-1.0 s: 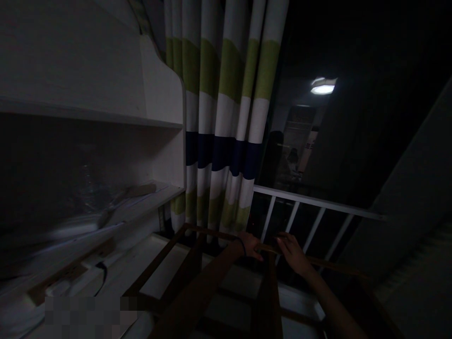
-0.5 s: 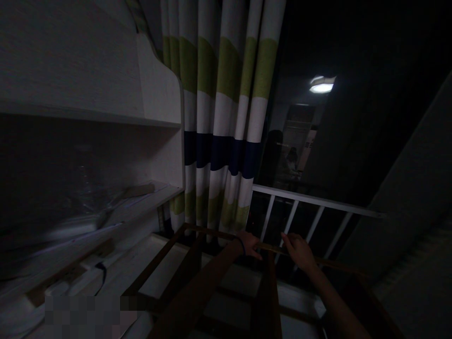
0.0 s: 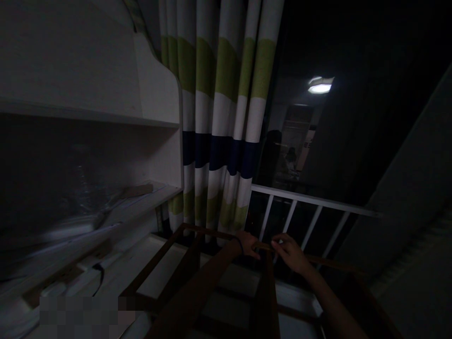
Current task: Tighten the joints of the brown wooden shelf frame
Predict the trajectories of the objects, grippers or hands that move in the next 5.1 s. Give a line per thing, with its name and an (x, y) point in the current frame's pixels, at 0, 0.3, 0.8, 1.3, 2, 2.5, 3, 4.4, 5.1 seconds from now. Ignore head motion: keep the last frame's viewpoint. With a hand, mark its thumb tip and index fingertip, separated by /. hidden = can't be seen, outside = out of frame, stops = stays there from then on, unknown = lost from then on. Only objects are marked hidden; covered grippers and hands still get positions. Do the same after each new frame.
small metal hex key: (276, 243) (272, 243) (276, 239) (280, 239) (271, 239) (282, 236) (279, 242) (277, 238) (278, 238)
right hand: (273, 243)/(276, 259) (271, 245)/(268, 251) (274, 241)/(270, 240) (277, 238)/(278, 247) (270, 246)/(266, 246) (277, 239)/(277, 237) (276, 240)/(280, 251) (276, 244)/(272, 237) (275, 245)/(271, 237)

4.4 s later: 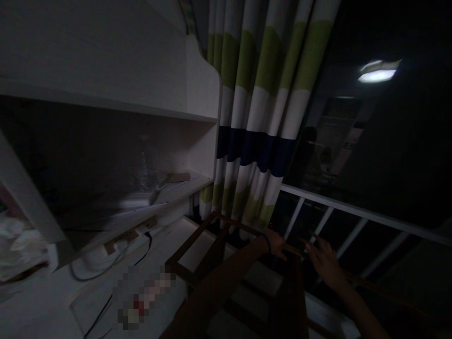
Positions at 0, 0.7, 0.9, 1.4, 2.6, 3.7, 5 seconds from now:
small metal hex key: (308, 242) (309, 243) (309, 243) (311, 242) (306, 251) hidden hidden
left hand: (290, 265)/(278, 250) (290, 264)/(279, 249) (290, 264)/(279, 249) (291, 264)/(279, 249) (291, 259)/(279, 247) stops
right hand: (307, 248)/(302, 240) (306, 249)/(301, 240) (306, 249)/(302, 241) (305, 252)/(304, 243) (306, 249)/(310, 247) (316, 257)/(296, 249) (309, 265)/(300, 250)

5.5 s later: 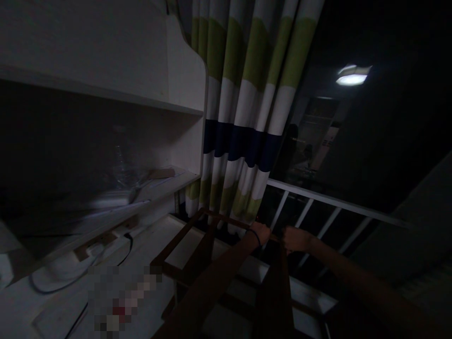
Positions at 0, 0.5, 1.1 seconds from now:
right hand: (288, 252)/(292, 248) (289, 243)/(287, 246) (285, 236)/(286, 242)

